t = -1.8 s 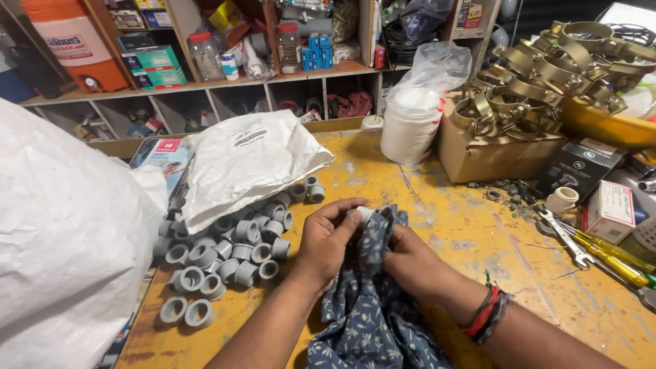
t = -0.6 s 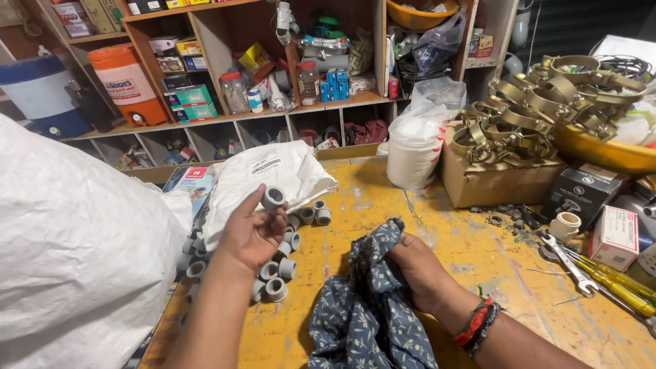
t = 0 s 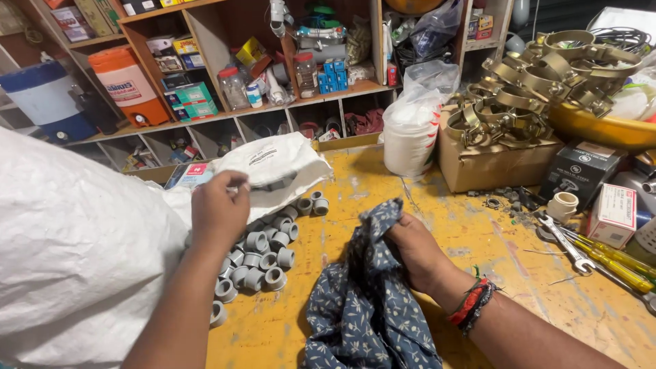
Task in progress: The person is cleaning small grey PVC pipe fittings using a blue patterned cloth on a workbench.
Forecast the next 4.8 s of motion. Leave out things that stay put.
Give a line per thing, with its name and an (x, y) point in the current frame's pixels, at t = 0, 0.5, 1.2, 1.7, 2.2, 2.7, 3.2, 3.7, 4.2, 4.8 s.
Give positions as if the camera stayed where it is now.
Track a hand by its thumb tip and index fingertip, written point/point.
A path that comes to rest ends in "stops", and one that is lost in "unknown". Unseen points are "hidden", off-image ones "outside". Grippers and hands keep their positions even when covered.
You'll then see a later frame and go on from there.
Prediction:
blue floral patterned cloth: (369, 299) (376, 293) (390, 293) (390, 293) (367, 282) (379, 297) (376, 306) (381, 304) (381, 307) (375, 303)
grey PVC pipe fitting: hidden (265, 228) hidden hidden (392, 207) hidden hidden hidden hidden (380, 234)
left hand: (247, 186)/(247, 178) (271, 233)/(255, 227) (374, 252)/(355, 224) (355, 248)/(345, 231) (330, 221)/(352, 222) (356, 229)/(360, 229) (351, 240)/(352, 225) (362, 238)/(360, 222) (361, 240)/(367, 234) (359, 230)/(366, 224)
right hand: (378, 221)/(365, 219) (400, 212)/(388, 207) (416, 203)/(397, 206) (423, 212)/(408, 214) (409, 207)/(394, 202) (382, 240)/(374, 227) (375, 239)/(365, 229) (371, 246)/(364, 234) (381, 241)/(377, 232) (375, 238)/(367, 225)

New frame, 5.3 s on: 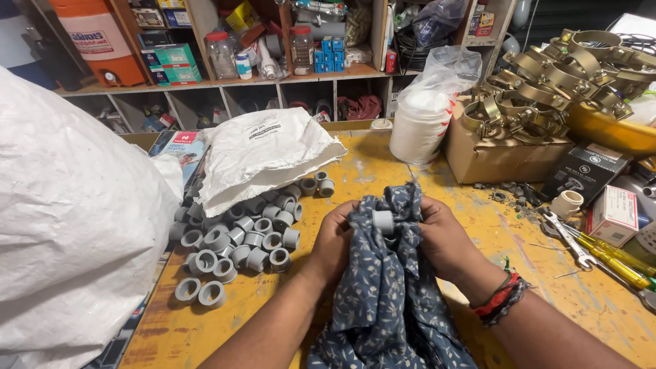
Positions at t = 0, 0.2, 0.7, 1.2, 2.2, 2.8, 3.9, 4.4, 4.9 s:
blue floral patterned cloth: (383, 287) (380, 288) (393, 292) (376, 292) (378, 290) (374, 282) (396, 280) (390, 293) (383, 283)
grey PVC pipe fitting: (383, 221) (388, 224) (396, 234) (374, 232) hidden (370, 207) (409, 204) (389, 208) (362, 214)
left hand: (370, 223)/(378, 214) (370, 224)/(377, 220) (382, 233)/(383, 220) (367, 231)/(374, 224) (376, 233)/(372, 209) (357, 213)/(361, 208) (320, 194)/(325, 186) (396, 241)/(388, 234) (361, 206)/(376, 213)
right hand: (394, 223)/(387, 209) (396, 231)/(389, 214) (414, 238)/(396, 217) (375, 235)/(372, 222) (383, 215)/(369, 220) (402, 207)/(390, 202) (422, 201)/(409, 207) (405, 204)/(394, 217) (387, 216)/(380, 224)

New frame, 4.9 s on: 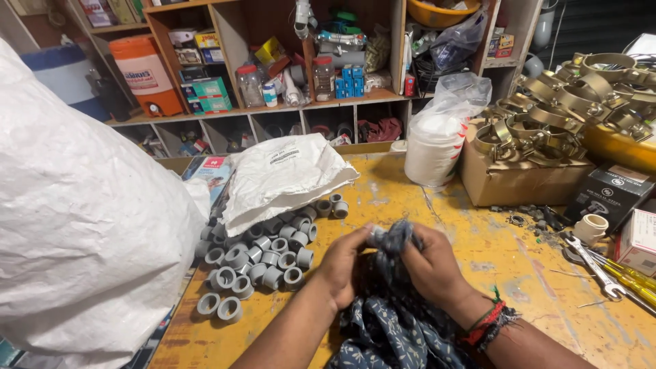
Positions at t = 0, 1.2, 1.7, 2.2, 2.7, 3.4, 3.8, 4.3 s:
blue floral patterned cloth: (395, 305) (398, 292) (405, 273) (384, 296) (412, 271) (394, 269) (405, 270) (394, 288)
grey PVC pipe fitting: hidden hidden (316, 214) (377, 204) (442, 194) (441, 195) (446, 193) (406, 217)
left hand: (374, 228)/(389, 235) (303, 256)/(299, 239) (322, 223)/(315, 209) (366, 209)/(366, 225) (356, 225)/(368, 221) (341, 238)/(356, 235) (324, 280)/(336, 279) (322, 298)/(332, 298)
right hand: (399, 239)/(392, 246) (439, 208)/(421, 210) (457, 183)/(432, 180) (380, 245)/(377, 218) (431, 226)/(426, 209) (419, 222)/(421, 203) (414, 216)/(421, 204) (403, 233)/(406, 227)

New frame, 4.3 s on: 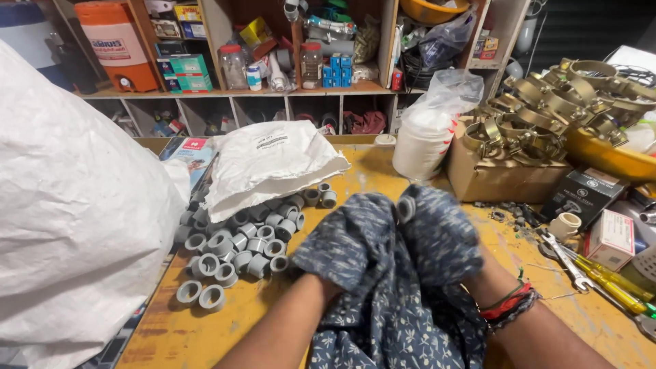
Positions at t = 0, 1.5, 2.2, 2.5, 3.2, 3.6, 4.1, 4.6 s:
blue floral patterned cloth: (390, 282) (383, 295) (376, 296) (378, 298) (382, 288) (381, 285) (389, 282) (374, 286)
grey PVC pipe fitting: (406, 209) (383, 227) hidden hidden hidden (367, 215) (369, 212) (370, 208)
left hand: (312, 290)/(322, 290) (393, 223)/(391, 230) (383, 237)/(378, 230) (376, 235)/(374, 227) (378, 234)/(381, 217) (371, 223)/(372, 211) (386, 229)/(385, 221) (377, 232)/(375, 222)
right hand: (402, 225)/(406, 219) (405, 238)/(389, 228) (404, 245)/(392, 233) (398, 244)/(387, 231) (398, 236)/(391, 219) (431, 220)/(411, 208) (388, 233)/(387, 210) (412, 212)/(399, 203)

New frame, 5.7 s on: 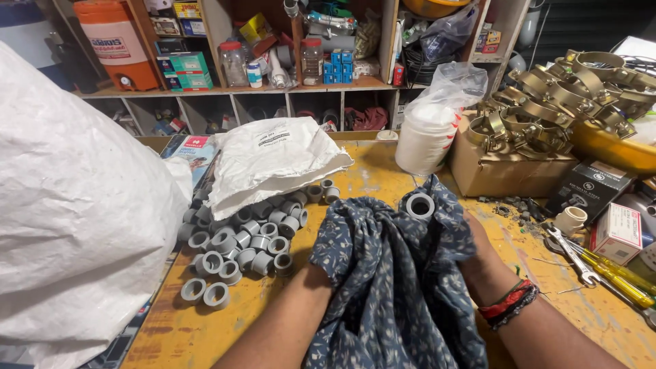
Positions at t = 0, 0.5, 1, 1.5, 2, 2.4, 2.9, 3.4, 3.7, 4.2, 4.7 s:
blue floral patterned cloth: (394, 282) (396, 284) (391, 285) (396, 284) (394, 278) (389, 285) (377, 293) (385, 290) (390, 278) (384, 277) (385, 273)
grey PVC pipe fitting: (419, 206) (411, 202) (395, 208) (380, 213) (389, 222) (391, 223) (394, 224) (379, 222) (371, 221) (369, 207) (362, 206)
left hand: (382, 225)/(391, 226) (394, 233)/(390, 228) (405, 231)/(405, 218) (391, 226)/(398, 218) (378, 214)/(392, 211) (383, 229)/(387, 223) (380, 221)/(378, 217) (383, 227)/(381, 218) (366, 215)/(365, 220) (365, 217)/(364, 220) (327, 249)/(327, 251)
right hand: (431, 206)/(415, 199) (427, 217)/(407, 203) (403, 235)/(390, 228) (456, 192)/(430, 200) (455, 195)/(427, 195) (415, 227)/(405, 214) (401, 250)/(406, 246) (390, 247)/(381, 238) (446, 205)/(417, 209) (444, 203)/(430, 197) (462, 194)/(433, 199)

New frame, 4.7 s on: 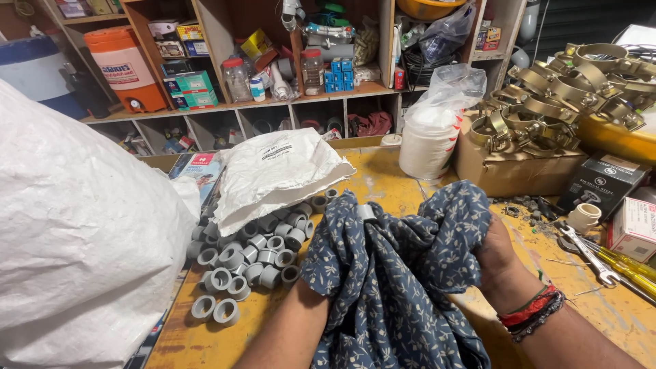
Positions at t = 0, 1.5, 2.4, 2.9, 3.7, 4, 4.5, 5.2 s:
blue floral patterned cloth: (392, 279) (391, 295) (411, 302) (412, 312) (387, 308) (386, 311) (384, 307) (388, 321)
grey PVC pipe fitting: (366, 212) (401, 222) (434, 212) (427, 217) (364, 220) hidden hidden hidden
left hand: (333, 258)/(334, 259) (386, 241)/(386, 241) (406, 306)/(399, 304) (387, 304)/(377, 280) (377, 238)/(371, 213) (300, 204)/(285, 200) (278, 177)/(268, 153) (303, 246)/(297, 234)
right hand: (462, 196)/(434, 202) (414, 225)/(411, 218) (436, 215)/(437, 208) (425, 224)/(423, 209) (409, 235)/(410, 237) (409, 234)/(416, 240) (414, 229)/(410, 231) (395, 295)/(389, 254)

